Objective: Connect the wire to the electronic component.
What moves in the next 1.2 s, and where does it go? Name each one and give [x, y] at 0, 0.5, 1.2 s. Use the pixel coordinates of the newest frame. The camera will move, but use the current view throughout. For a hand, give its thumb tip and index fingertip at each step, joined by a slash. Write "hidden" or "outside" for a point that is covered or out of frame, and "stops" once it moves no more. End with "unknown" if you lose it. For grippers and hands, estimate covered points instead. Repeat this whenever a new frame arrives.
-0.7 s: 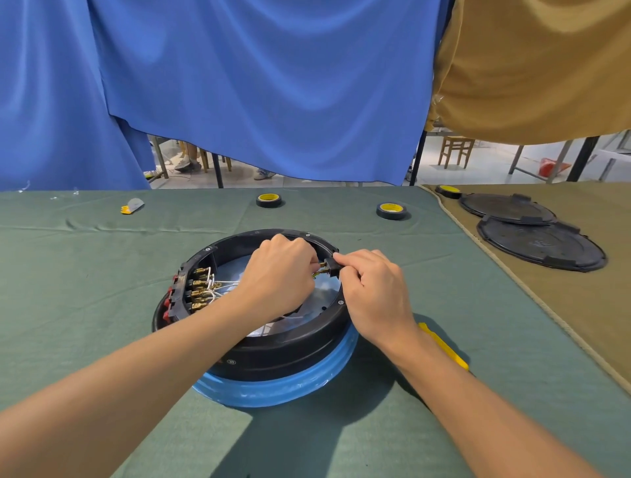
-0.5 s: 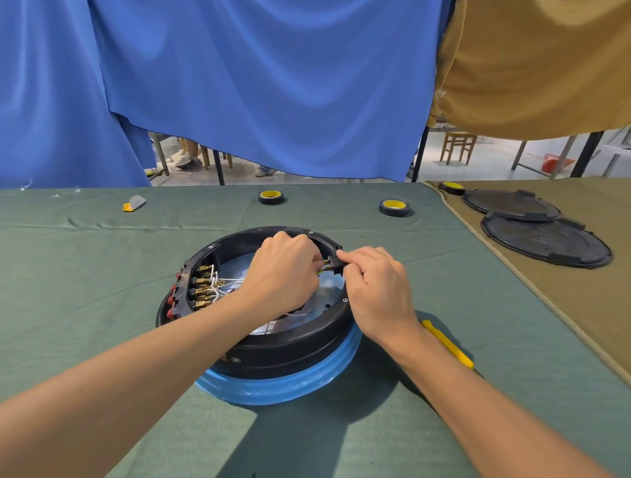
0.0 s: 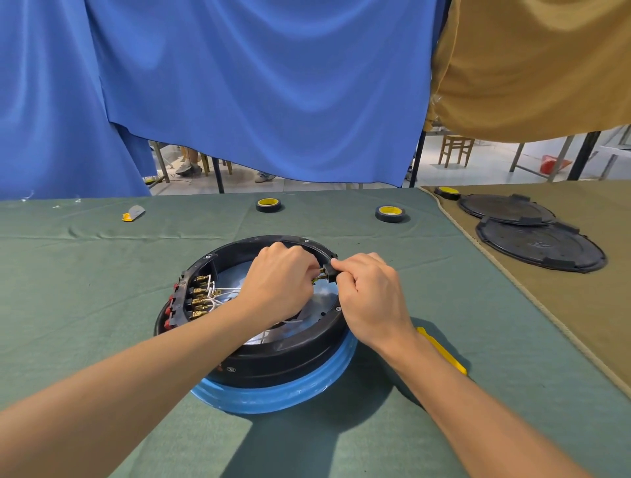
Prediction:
yellow wire with metal terminal: [319, 273] [302, 281] [302, 281]
left hand: [311, 263]/[311, 274] [330, 304]/[302, 296] [315, 311]/[277, 274]
right hand: [346, 263]/[332, 258] [338, 276]/[333, 274] [400, 309]/[408, 295]

